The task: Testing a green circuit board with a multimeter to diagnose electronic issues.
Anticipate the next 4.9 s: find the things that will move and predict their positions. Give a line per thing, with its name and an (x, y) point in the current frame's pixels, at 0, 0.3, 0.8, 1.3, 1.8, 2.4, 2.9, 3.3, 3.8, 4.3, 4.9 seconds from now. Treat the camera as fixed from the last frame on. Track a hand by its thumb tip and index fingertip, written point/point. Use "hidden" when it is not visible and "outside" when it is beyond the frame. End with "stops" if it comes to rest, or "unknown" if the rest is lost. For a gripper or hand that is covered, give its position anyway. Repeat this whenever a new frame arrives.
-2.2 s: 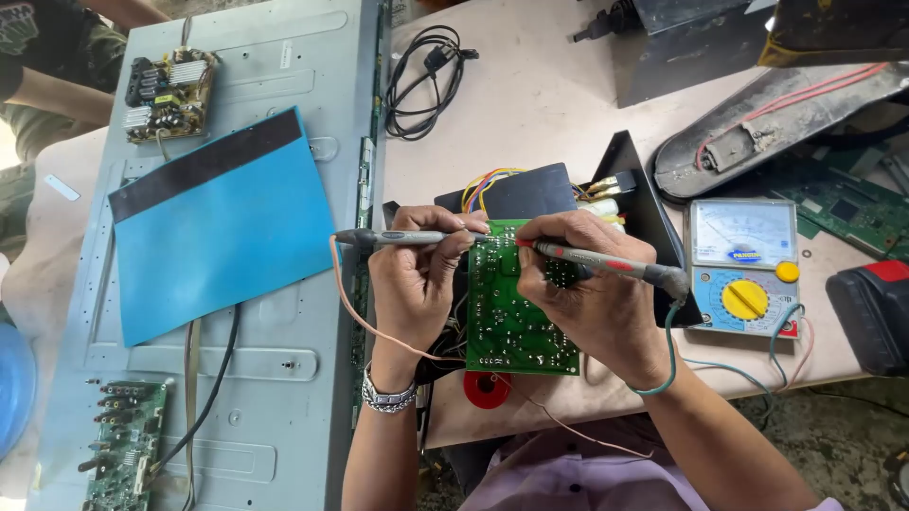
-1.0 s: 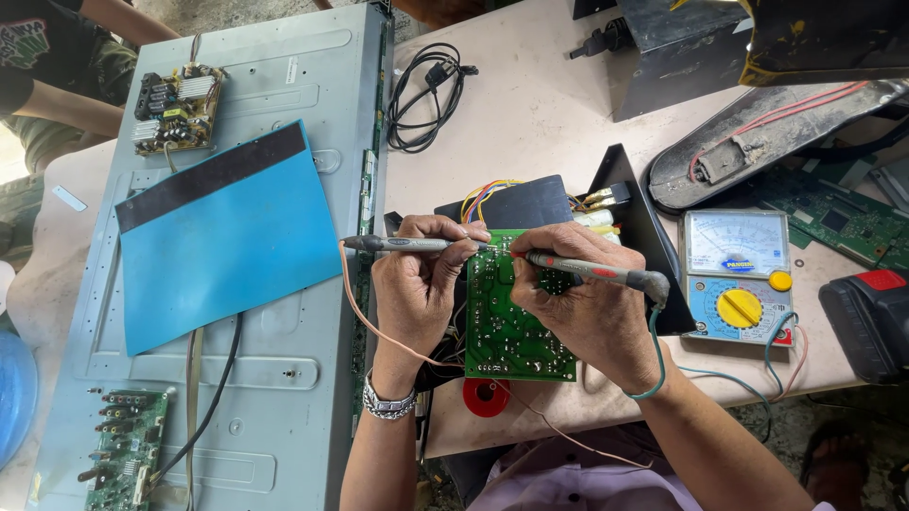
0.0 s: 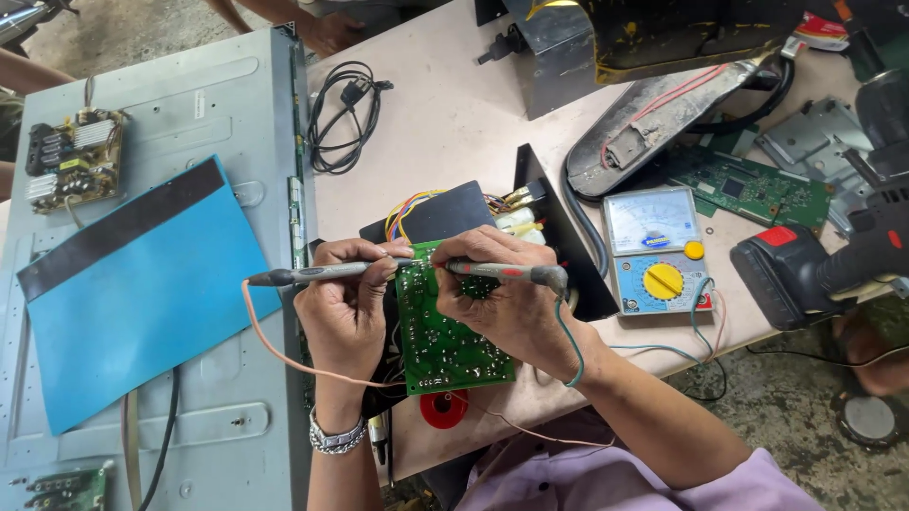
grey test probe with red tip and green lead: (498, 271) (501, 271) (505, 270) (505, 271) (501, 272) (505, 270) (507, 268) (519, 271) stops

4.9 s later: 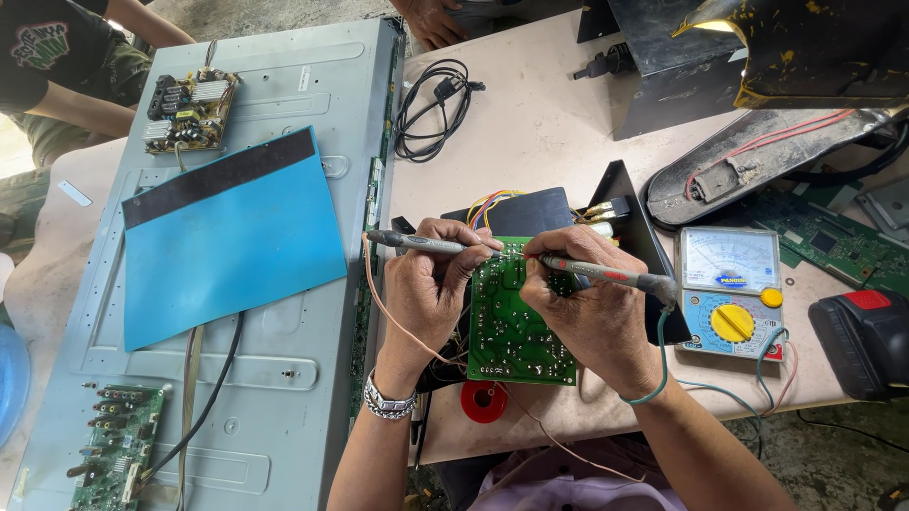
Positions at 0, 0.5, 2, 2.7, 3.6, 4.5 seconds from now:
grey test probe with black tip and orange lead: (430, 244) (429, 243) (421, 254) stops
grey test probe with red tip and green lead: (602, 273) (601, 271) (675, 303) (679, 289) (673, 293) (669, 312)
right hand: (535, 259)/(527, 255) (534, 261)/(526, 254) (590, 285)/(588, 273) (596, 294)/(593, 275) (588, 297)/(582, 286) (578, 298)/(577, 293)

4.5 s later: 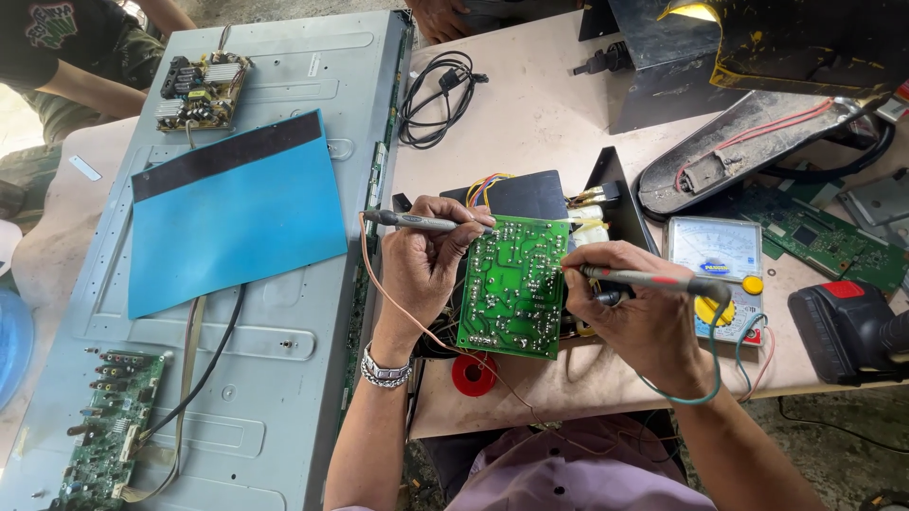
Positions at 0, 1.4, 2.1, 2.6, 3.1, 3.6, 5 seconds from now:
grey test probe with red tip and green lead: (649, 280) (666, 258) (661, 256) (668, 254) (666, 242) (663, 245) (648, 224)
right hand: (566, 266)/(565, 262) (594, 253)/(584, 247) (588, 252)/(581, 247) (592, 251)/(587, 245) (590, 238)/(587, 233) (588, 237)/(582, 229) (578, 223)/(572, 215)

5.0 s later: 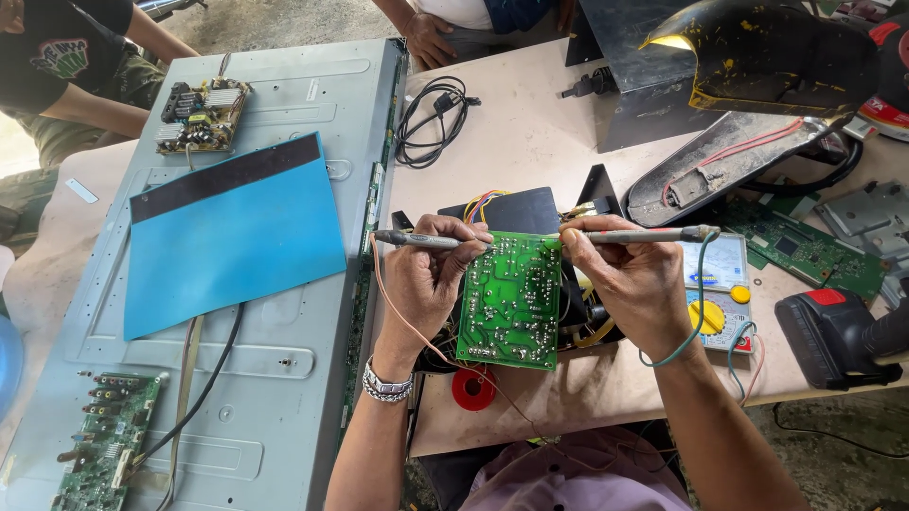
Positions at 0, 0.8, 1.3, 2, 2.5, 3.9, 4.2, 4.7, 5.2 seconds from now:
grey test probe with black tip and orange lead: (432, 241) (427, 241) (423, 239) (424, 238) (422, 242) (421, 239) stops
grey test probe with red tip and green lead: (639, 236) (636, 240) (623, 271) (596, 252) (582, 285) (570, 269) (551, 299) (565, 270) (561, 265)
left hand: (481, 240)/(471, 246) (477, 238)/(469, 244) (477, 236)/(469, 241) (481, 235)/(468, 237) (475, 239)/(467, 243) (472, 238)/(462, 241) (472, 236)/(464, 239) (457, 235)/(452, 238) (460, 235)/(454, 235)
right hand: (573, 236)/(566, 228) (568, 243)/(561, 236) (553, 250)/(550, 243) (523, 242)/(522, 237) (514, 270)/(514, 261) (502, 263)/(501, 257) (500, 264)/(490, 261) (497, 265)/(493, 259) (490, 260)/(488, 251)

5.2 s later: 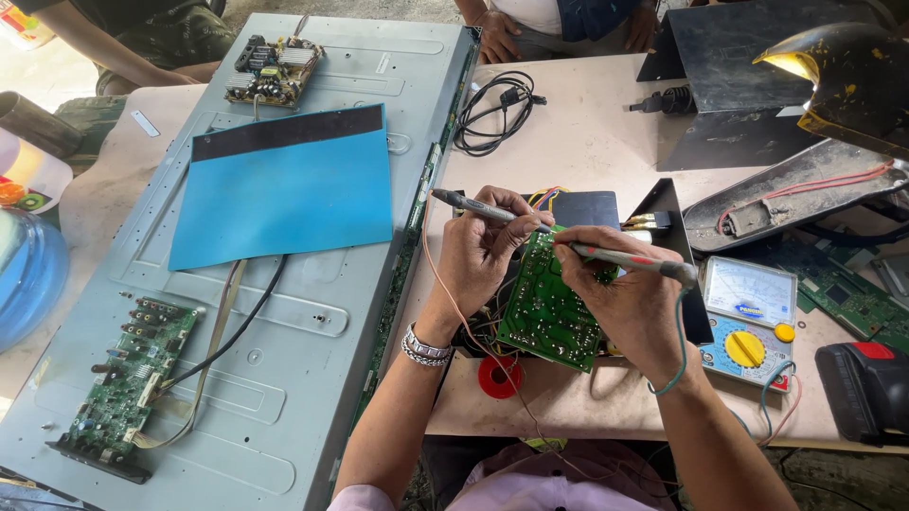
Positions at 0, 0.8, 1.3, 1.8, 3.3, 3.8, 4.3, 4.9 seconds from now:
grey test probe with black tip and orange lead: (487, 210) (486, 209) (481, 209) (484, 210) (476, 244) stops
grey test probe with red tip and green lead: (629, 261) (627, 253) (625, 253) (625, 280) (624, 293) (623, 294) (625, 296) (614, 269)
left hand: (533, 215)/(525, 215) (530, 214)/(522, 216) (528, 211)/(522, 213) (532, 214)/(526, 214) (507, 232)/(517, 234) stops
right hand: (557, 245)/(557, 236) (557, 241)/(556, 231) (555, 241)/(554, 232) (552, 265)/(549, 256) (549, 283)/(544, 281) (545, 287)/(543, 281) (546, 289)/(541, 281) (542, 272)/(539, 268)

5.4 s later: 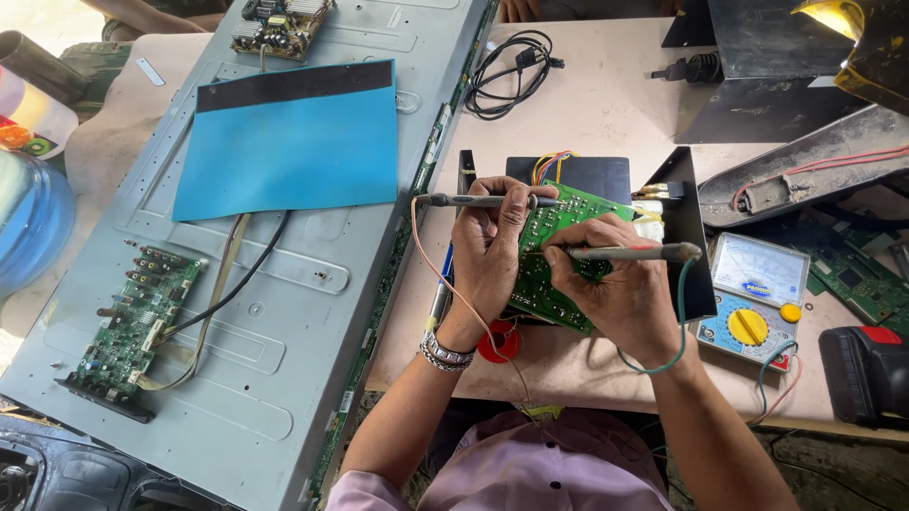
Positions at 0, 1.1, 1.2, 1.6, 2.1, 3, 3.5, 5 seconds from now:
grey test probe with red tip and green lead: (626, 253) (641, 303) (643, 301) (634, 227) (627, 205) (583, 352) (577, 350) (653, 255)
right hand: (549, 247)/(547, 245) (564, 272)/(564, 270) (564, 274)/(564, 270) (559, 245)/(559, 253) (553, 236)/(564, 243) (545, 296)/(553, 280) (540, 294)/(548, 286) (562, 255)/(564, 251)

